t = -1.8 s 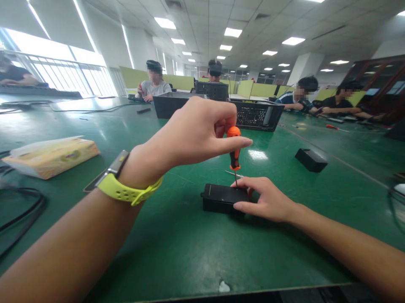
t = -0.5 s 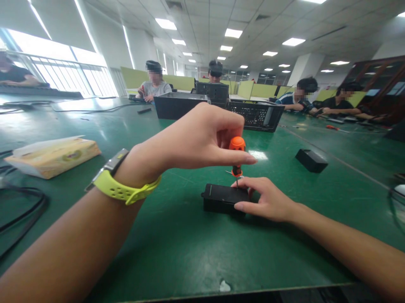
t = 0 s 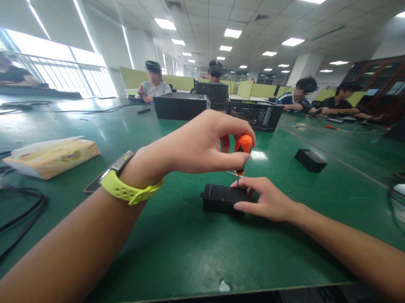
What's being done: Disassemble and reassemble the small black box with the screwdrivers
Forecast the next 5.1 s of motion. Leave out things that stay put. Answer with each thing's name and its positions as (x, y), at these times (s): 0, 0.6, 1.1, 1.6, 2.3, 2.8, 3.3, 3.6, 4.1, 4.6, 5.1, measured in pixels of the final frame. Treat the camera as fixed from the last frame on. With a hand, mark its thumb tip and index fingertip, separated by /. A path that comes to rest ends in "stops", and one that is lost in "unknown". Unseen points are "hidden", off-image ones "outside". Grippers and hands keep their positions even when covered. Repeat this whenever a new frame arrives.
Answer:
orange and black screwdriver: (242, 160) (237, 159) (240, 161) (238, 159) (224, 152) (226, 156) (227, 158) (229, 155) (232, 155) stops
left hand: (248, 158)/(251, 154) (244, 157)/(248, 151) (246, 162)/(250, 153) (254, 163)/(232, 152) (245, 142)/(225, 137) (246, 149)/(230, 142) (248, 154)/(229, 146) (237, 152)/(246, 138) (236, 149)/(250, 136) (243, 148)/(250, 140) (255, 147)/(245, 140)

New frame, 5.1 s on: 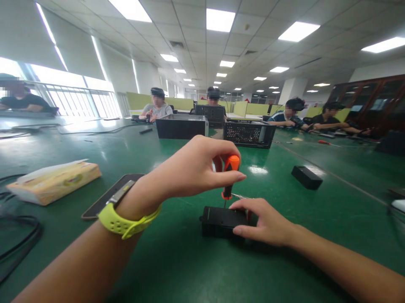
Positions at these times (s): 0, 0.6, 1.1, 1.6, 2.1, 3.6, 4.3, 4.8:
orange and black screwdriver: (228, 185) (227, 181) (230, 179) hidden hidden (204, 208) (202, 212) (198, 214)
thin clear-handled screwdriver: (239, 197) (239, 197) (239, 197) (239, 197) (246, 187) (269, 190) (271, 212) (270, 211)
left hand: (245, 179)/(237, 171) (246, 168)/(249, 158) (248, 163)/(252, 157) (228, 154)/(230, 160) (218, 178)/(215, 161) (226, 219)/(221, 209) (223, 222)/(219, 210) (220, 222)/(217, 208)
right hand: (235, 233)/(230, 214) (235, 230)/(230, 212) (237, 229)/(232, 210) (236, 213)/(232, 200) (255, 186)/(254, 187) (276, 177)/(276, 181) (280, 211)/(270, 215) (279, 212)/(272, 217)

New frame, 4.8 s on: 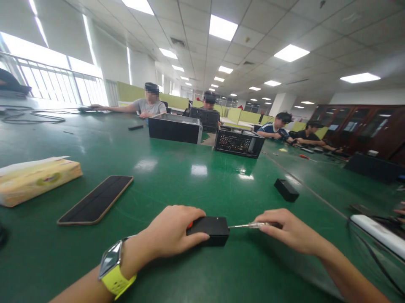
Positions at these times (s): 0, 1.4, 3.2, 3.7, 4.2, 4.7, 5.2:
small black box: (209, 231) (209, 229) (305, 204) (304, 206) (299, 208) (292, 211) (292, 211)
thin clear-handled screwdriver: (253, 226) (235, 233) (240, 212) stops
left hand: (209, 236)/(207, 221) (209, 239)/(204, 222) (206, 240)/(203, 218) (204, 236)/(203, 222) (203, 239)/(202, 225) (203, 241)/(203, 227) (202, 243)/(202, 231)
right hand: (261, 228)/(255, 231) (237, 241)/(233, 243) (311, 200)/(319, 203) (308, 196)/(318, 196) (283, 192)/(292, 192) (281, 194)/(294, 188) (285, 192)/(298, 190)

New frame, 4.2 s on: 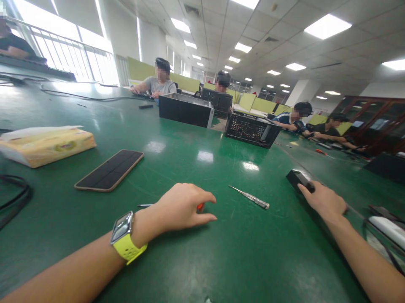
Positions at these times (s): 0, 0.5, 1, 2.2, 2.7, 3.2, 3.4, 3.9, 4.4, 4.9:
orange and black screwdriver: (199, 208) (198, 209) (198, 211) (215, 164) (236, 178) (241, 166) (243, 171) (241, 172) stops
small black box: (299, 180) (299, 180) (301, 183) (224, 209) (221, 209) stops
left hand: (214, 219)/(213, 205) (214, 221)/(214, 207) (214, 223)/(213, 211) (237, 128)/(255, 121) (257, 151)/(264, 153) (264, 140)/(262, 141) (268, 149)/(266, 150) (272, 148)/(265, 149) (281, 150)/(263, 151) (294, 156)/(264, 152)
right hand: (298, 183)/(308, 185) (296, 185)/(311, 180) (302, 183)/(316, 183) (236, 221)/(232, 199) (226, 216)/(226, 201) (225, 218)/(223, 200) (225, 218)/(223, 200) (225, 217)/(223, 200) (224, 217)/(223, 199) (231, 203)/(225, 196)

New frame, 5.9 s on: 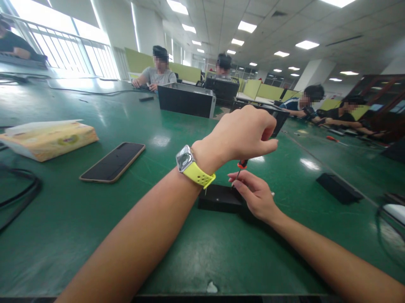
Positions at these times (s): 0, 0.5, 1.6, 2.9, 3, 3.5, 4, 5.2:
orange and black screwdriver: (243, 162) (243, 163) (252, 164) (251, 162) (248, 162) (248, 160) (247, 160) (244, 151)
left hand: (272, 140)/(262, 143) (266, 142)/(264, 144) (268, 149)/(269, 150) (268, 151)/(251, 147) (271, 151)/(255, 145) (265, 148)/(251, 143) (262, 151)/(248, 143) (259, 141)/(241, 138)
right hand: (235, 182)/(230, 181) (235, 180)/(230, 184) (234, 183)/(236, 187) (236, 181)/(242, 190) (235, 181)/(241, 190) (225, 207)/(222, 179) (227, 217)/(225, 190) (237, 194)/(234, 181)

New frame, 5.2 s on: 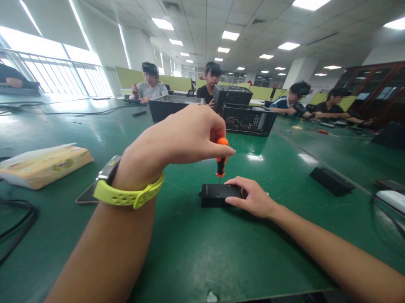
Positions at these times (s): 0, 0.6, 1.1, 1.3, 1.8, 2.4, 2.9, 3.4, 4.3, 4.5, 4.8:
orange and black screwdriver: (221, 162) (232, 164) (233, 166) (232, 164) (233, 164) (234, 165) (231, 168) (231, 167) (232, 163) (231, 168) (233, 167)
left hand: (231, 152)/(218, 150) (239, 158)/(233, 155) (245, 157)/(232, 154) (244, 155)/(224, 152) (242, 154)/(231, 151) (244, 157)/(232, 152) (246, 161)/(221, 154) (246, 158)/(226, 151) (241, 155)/(230, 150) (242, 158)/(225, 154) (241, 158)/(231, 154)
right hand: (227, 201)/(224, 188) (231, 209)/(228, 192) (231, 209)/(229, 193) (230, 208)/(229, 193) (230, 205)/(228, 191) (231, 206)/(230, 191) stops

